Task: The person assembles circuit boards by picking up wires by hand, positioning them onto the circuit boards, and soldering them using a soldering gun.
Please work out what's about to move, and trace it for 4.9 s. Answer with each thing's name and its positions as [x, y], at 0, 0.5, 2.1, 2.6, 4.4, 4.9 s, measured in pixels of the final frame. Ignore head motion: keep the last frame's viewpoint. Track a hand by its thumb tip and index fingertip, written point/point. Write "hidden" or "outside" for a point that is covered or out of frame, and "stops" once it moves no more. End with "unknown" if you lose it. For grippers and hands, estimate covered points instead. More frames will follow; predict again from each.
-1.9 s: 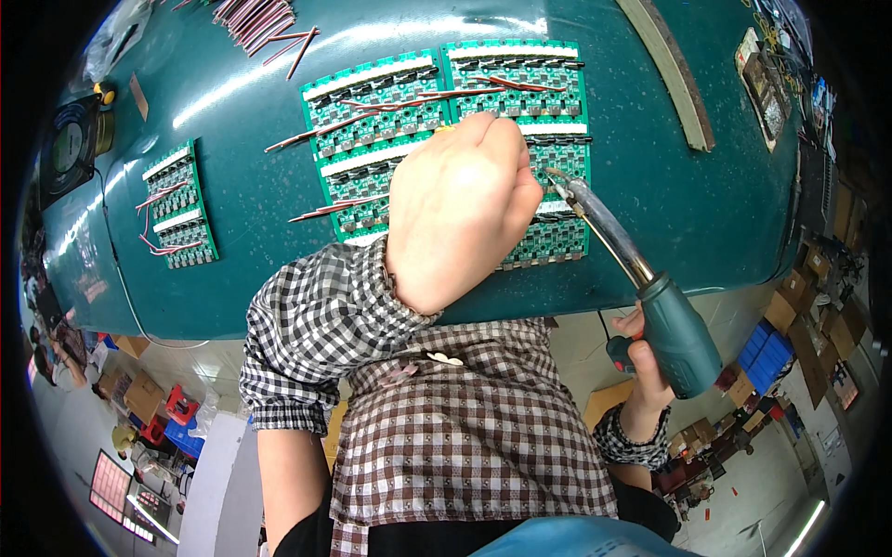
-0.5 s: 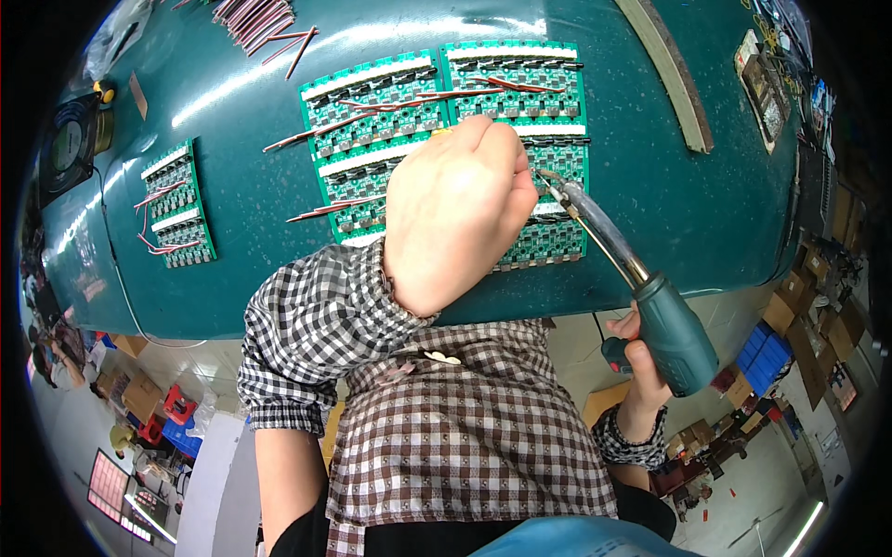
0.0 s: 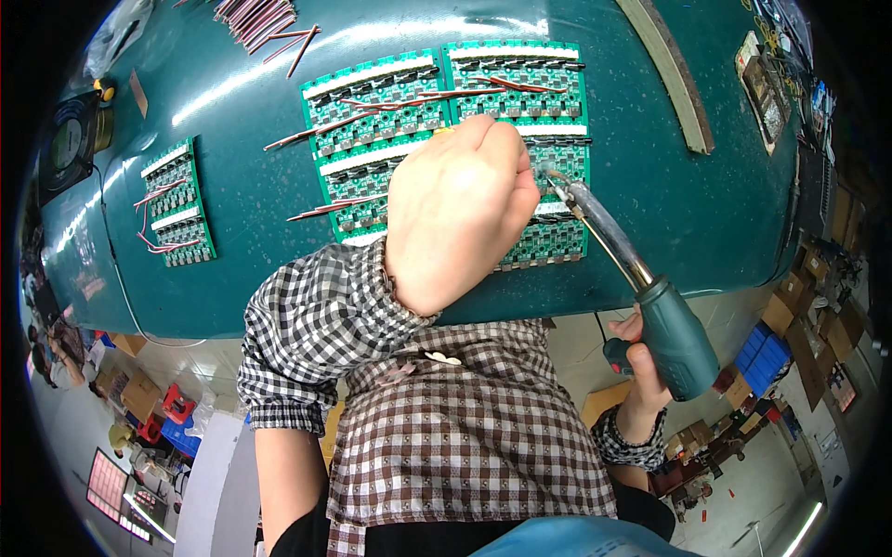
green soldering gun: [659, 305] [658, 303] [662, 305] [707, 302] [730, 277] [714, 288]
short red, white and black wire: [304, 52] [304, 52] [304, 52] [304, 52] [515, 165] hidden
right hand: [619, 352]/[657, 293] [618, 349]/[645, 300] [633, 348]/[643, 295] [687, 339]/[682, 292] [731, 322]/[702, 265] [712, 331]/[688, 276]

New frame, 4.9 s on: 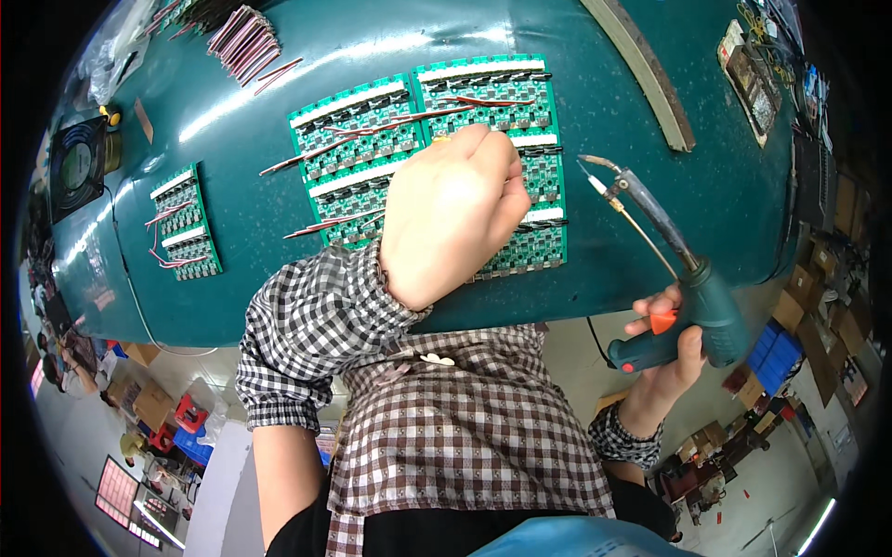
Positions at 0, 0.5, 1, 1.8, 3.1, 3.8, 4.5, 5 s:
green soldering gun: [702, 288] [668, 297] [660, 300] [656, 299] [661, 303] [664, 303] [659, 303] [656, 303]
right hand: [700, 332]/[677, 277] [648, 344]/[646, 294] [636, 343]/[642, 295] [630, 343]/[641, 293] [632, 346]/[638, 302] [633, 349]/[644, 296] [628, 350]/[640, 296] [624, 350]/[643, 293]

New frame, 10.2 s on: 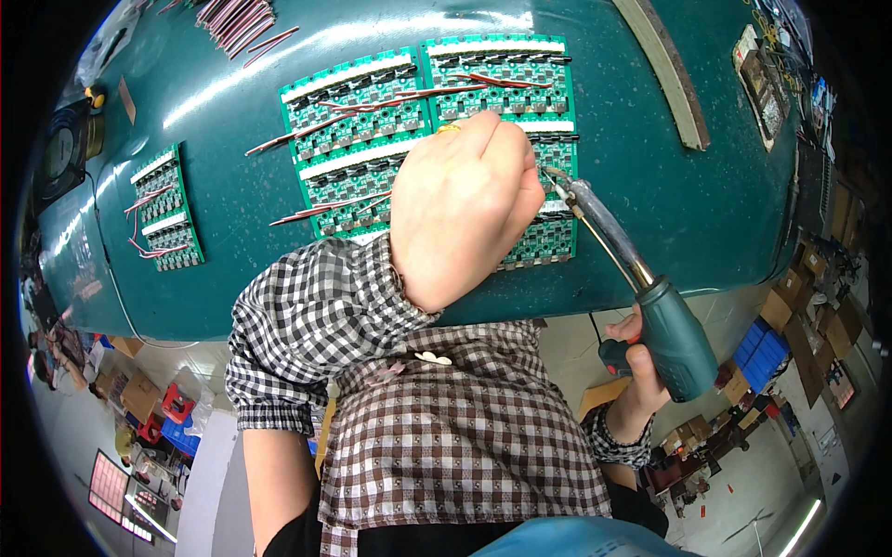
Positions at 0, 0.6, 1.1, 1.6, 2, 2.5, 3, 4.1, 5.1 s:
green soldering gun: [659, 305] [668, 307] [712, 260] [724, 228] [725, 238] [726, 250] [727, 276] [706, 299] [668, 299]
short red, white and black wire: [272, 39] [272, 39] [272, 39] [291, 45] [298, 43] [290, 48] hidden hidden hidden
right hand: [634, 350]/[644, 299] [639, 355]/[641, 311] [713, 307]/[678, 256] [734, 260]/[693, 225] unknown

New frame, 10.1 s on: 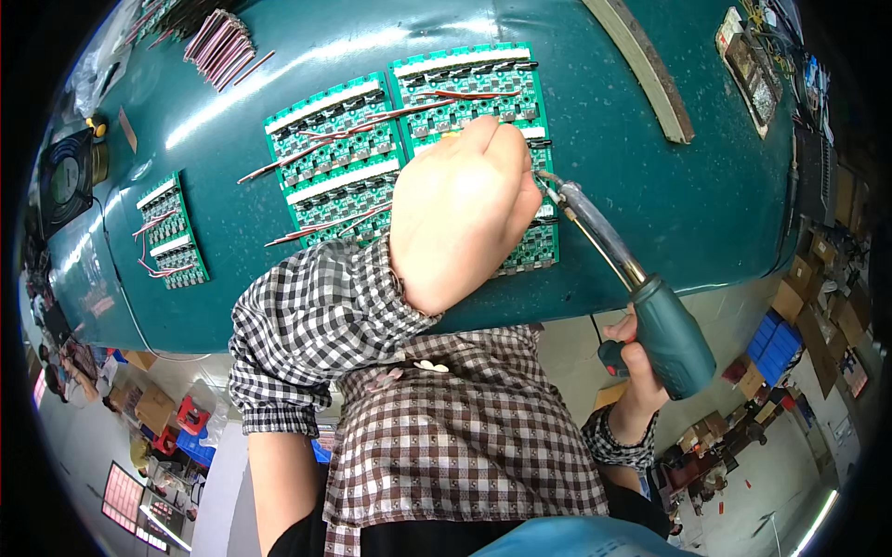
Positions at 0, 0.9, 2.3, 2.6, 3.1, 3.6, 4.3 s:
green soldering gun: [655, 304] [656, 305] [660, 305] [666, 304] [704, 259] [670, 231] [710, 210]
green circuit board panel with overhanging wires: [343, 175] [343, 175] [343, 175] [343, 175] [343, 175] [359, 180] [377, 177]
green circuit board panel: [479, 153] [479, 153] [479, 153] [479, 153] [479, 153] [493, 159] [511, 140]
short red, white and black wire: hidden hidden hidden hidden [471, 186] [475, 185] [490, 161]
short red, white and black wire: hidden hidden hidden hidden [514, 182] [522, 182] [536, 153]
right hand: [627, 347]/[642, 296] [631, 350]/[630, 309] [634, 351]/[644, 297] [640, 349]/[643, 298] [715, 294]/[673, 257] [692, 279]/[635, 242] [727, 252]/[685, 207]

